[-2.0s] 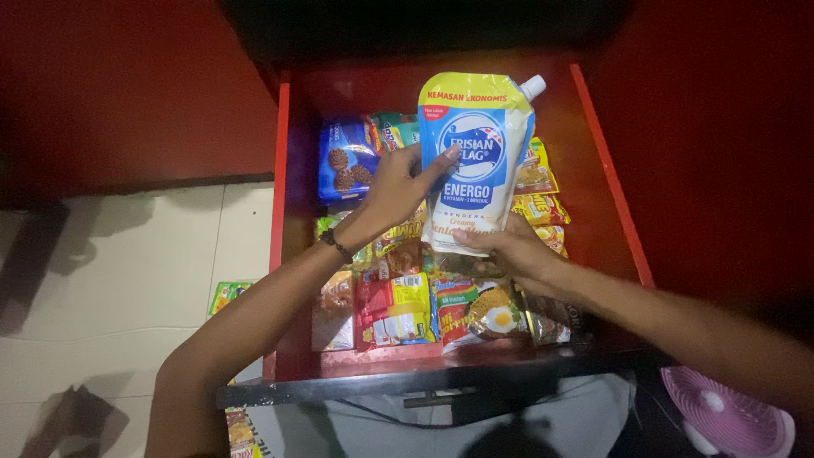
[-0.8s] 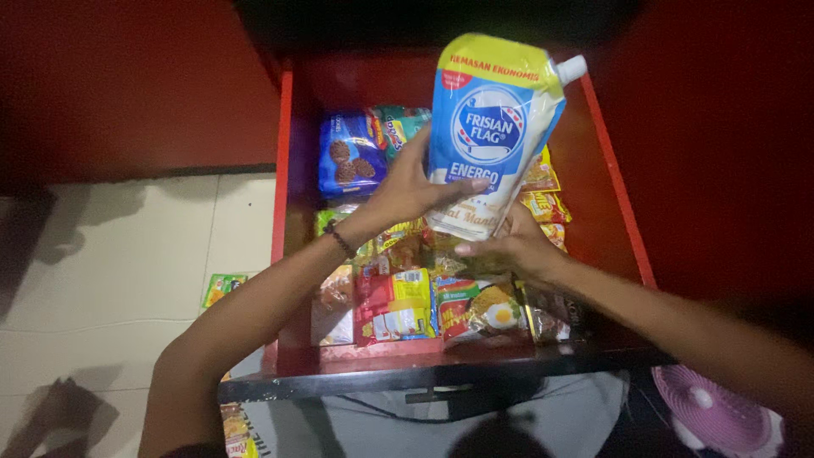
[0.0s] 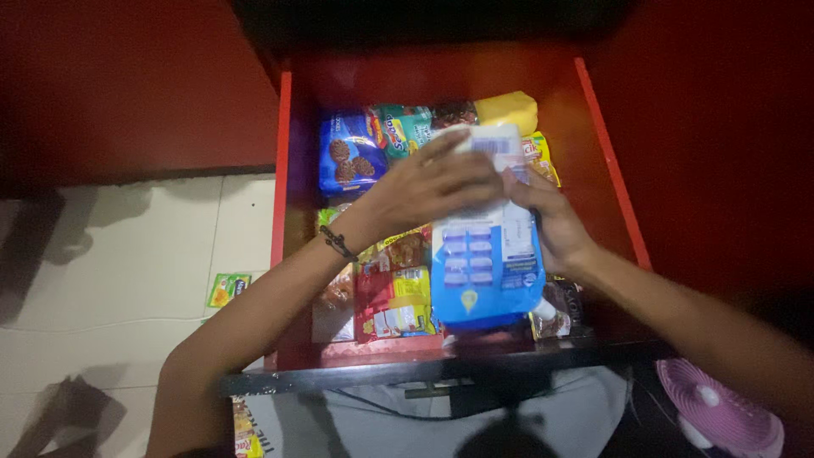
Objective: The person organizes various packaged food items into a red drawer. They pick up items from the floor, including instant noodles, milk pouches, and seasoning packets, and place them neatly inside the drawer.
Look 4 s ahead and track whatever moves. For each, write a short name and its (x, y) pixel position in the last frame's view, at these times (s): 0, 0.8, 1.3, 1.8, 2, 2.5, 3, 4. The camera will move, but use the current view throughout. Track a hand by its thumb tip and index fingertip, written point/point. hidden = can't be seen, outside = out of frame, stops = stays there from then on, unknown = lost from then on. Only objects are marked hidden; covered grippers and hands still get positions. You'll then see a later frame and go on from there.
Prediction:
blue and white Frisian Flag milk pouch: (486, 235) (474, 176) (467, 189) (466, 201) (456, 199) (466, 197) (457, 108) (443, 127)
left hand: (472, 196)/(499, 183) (454, 182)/(457, 141) (466, 183)/(457, 165) (465, 183)/(468, 166) (465, 181)/(466, 165) (462, 159)/(467, 152) (392, 76)/(399, 83) (388, 120)/(387, 115)
right hand: (511, 175)/(483, 163) (504, 190)/(536, 131) (511, 193)/(514, 171) (509, 192)/(517, 189) (500, 191)/(504, 187) (515, 174)/(537, 127) (492, 176)/(482, 158) (484, 150)/(493, 128)

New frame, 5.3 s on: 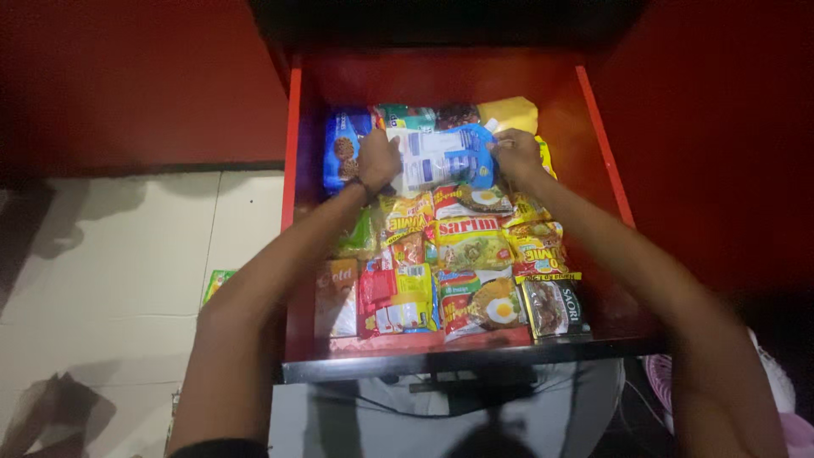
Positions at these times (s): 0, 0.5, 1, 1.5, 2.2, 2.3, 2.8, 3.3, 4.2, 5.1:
left hand: (399, 135)/(390, 141) (452, 179)/(436, 132) (445, 171)/(434, 141) (445, 177)/(440, 143) (445, 177)/(440, 142) (444, 177)/(439, 143) (441, 182)/(439, 140) (442, 188)/(449, 158) (442, 189)/(444, 155) (433, 155)/(423, 120)
right hand: (491, 144)/(493, 140) (488, 147)/(488, 154) (464, 155)/(477, 136) (466, 190)/(455, 154) (482, 194)/(471, 172) (484, 199)/(469, 180) (468, 177)/(461, 149) (454, 195)/(460, 165) (448, 185)/(448, 157) (470, 169)/(473, 137)

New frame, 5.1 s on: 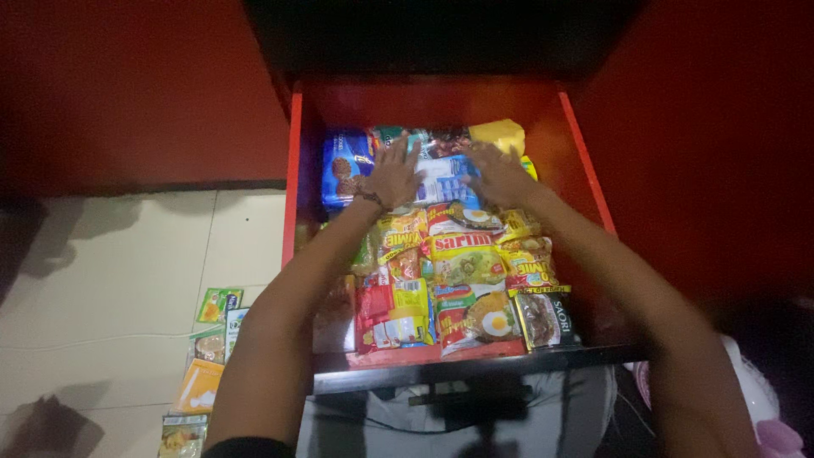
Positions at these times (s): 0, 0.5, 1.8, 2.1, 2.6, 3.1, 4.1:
blue and white Frisian Flag milk pouch: (439, 181) (436, 176) (440, 174) (436, 174) (432, 173) (433, 177) (425, 167)
left hand: (430, 170)/(419, 136) (429, 176)/(421, 148) (430, 180)/(422, 148) (430, 187)/(436, 166) (432, 190)/(436, 163) (427, 189)/(424, 160) (427, 197)/(416, 183)
right hand: (465, 182)/(467, 151) (444, 207)/(446, 184) (478, 215)/(469, 199) (477, 211)/(470, 202) (468, 202)/(469, 194) (452, 207)/(443, 187) (436, 201)/(444, 200)

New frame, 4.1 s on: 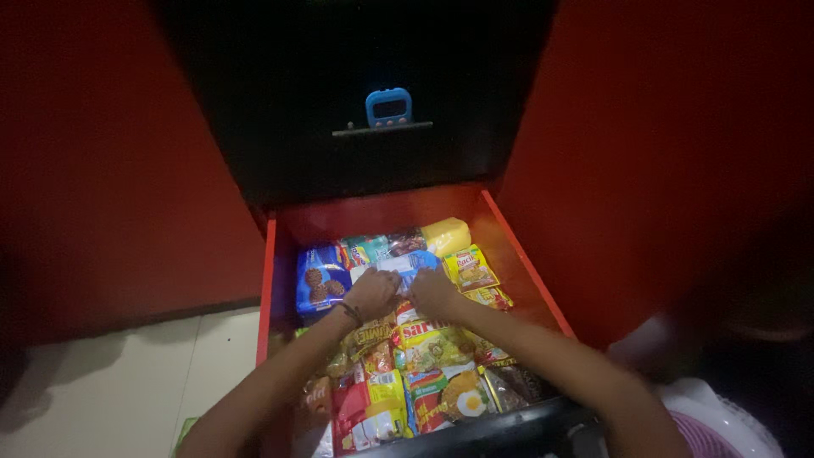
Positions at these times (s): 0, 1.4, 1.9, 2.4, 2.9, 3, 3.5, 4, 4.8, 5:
blue and white Frisian Flag milk pouch: (399, 271) (409, 285) stops
white and green Desaku seasoning sachet: outside outside outside outside (203, 441) (193, 452) (89, 439) (395, 250) (417, 240) (418, 228)
left hand: (404, 298)/(393, 287) outside outside outside (213, 433)/(180, 440) (202, 442)/(170, 449) (68, 438)/(78, 432) (379, 238)/(380, 230) (412, 253)/(397, 230) (412, 256)/(402, 229)
right hand: (415, 301)/(423, 299) (113, 438)/(108, 421) outside/(169, 436) (191, 439)/(195, 407) (194, 421)/(203, 390) (193, 421)/(203, 392) (174, 365)/(179, 350) (430, 249)/(420, 264) (445, 254)/(448, 258) (448, 243)/(446, 245)

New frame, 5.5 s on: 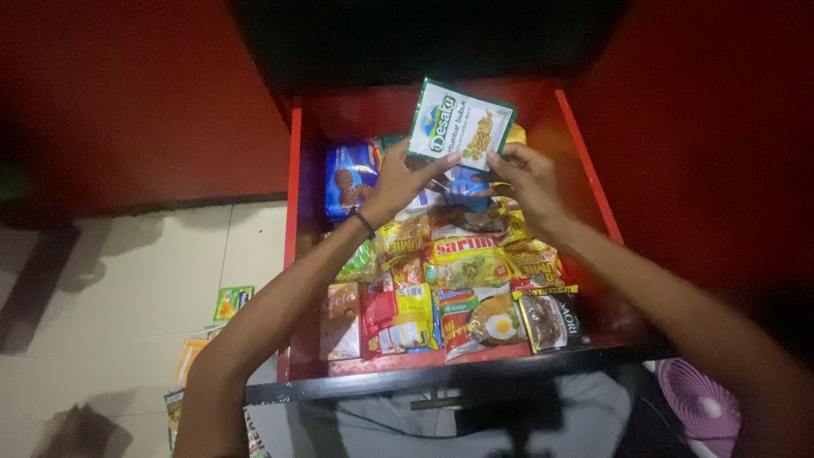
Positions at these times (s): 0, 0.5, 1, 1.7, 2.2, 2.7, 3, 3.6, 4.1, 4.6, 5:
white and green Desaku seasoning sachet: (462, 126) (466, 132) (455, 199) (446, 166) (459, 181) (447, 165) (451, 170) (444, 146) (447, 189) (467, 165) (461, 160)
left hand: (454, 160)/(449, 151) (446, 156)/(445, 144) (445, 167)/(443, 154) (441, 148)/(441, 158) (451, 165)/(443, 166) (440, 150)/(436, 146) (451, 163)/(445, 154) (433, 146)/(428, 136) (452, 176)/(444, 151) (442, 182)/(439, 159) (443, 214)/(461, 179)
right hand: (491, 156)/(486, 159) (492, 154)/(486, 154) (463, 196)/(459, 189) (468, 174)/(463, 183) (480, 167)/(475, 174) (482, 172)/(481, 170) (490, 166)/(489, 161) (482, 168)/(506, 147) (463, 193)/(475, 166) (479, 169)/(478, 163) (471, 180)/(469, 165)

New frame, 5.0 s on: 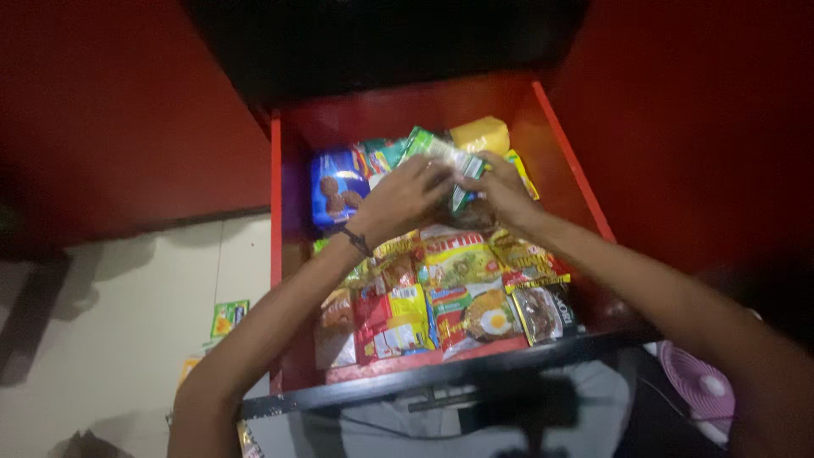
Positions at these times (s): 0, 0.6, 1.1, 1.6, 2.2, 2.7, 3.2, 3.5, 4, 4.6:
white and green Desaku seasoning sachet: (441, 165) (443, 147) (459, 155) (459, 189) (424, 247) (401, 308) (386, 331) (388, 336) (390, 320) (391, 322)
left hand: (435, 215)/(450, 180) (413, 170)/(413, 154) (420, 170)/(427, 170) (400, 162)/(396, 152) (413, 168)/(410, 160) (412, 170)/(408, 161) (410, 172)/(403, 163) (410, 172)/(404, 161) (408, 177)/(400, 169) (395, 190)/(390, 181)
right hand: (461, 179)/(458, 165) (493, 144)/(484, 136) (479, 160)/(485, 146) (478, 190)/(474, 171) (436, 240)/(435, 229) (405, 301)/(398, 275) (398, 320)/(373, 301) (407, 331)/(412, 328) (410, 343)/(395, 317) (407, 341)/(389, 320)

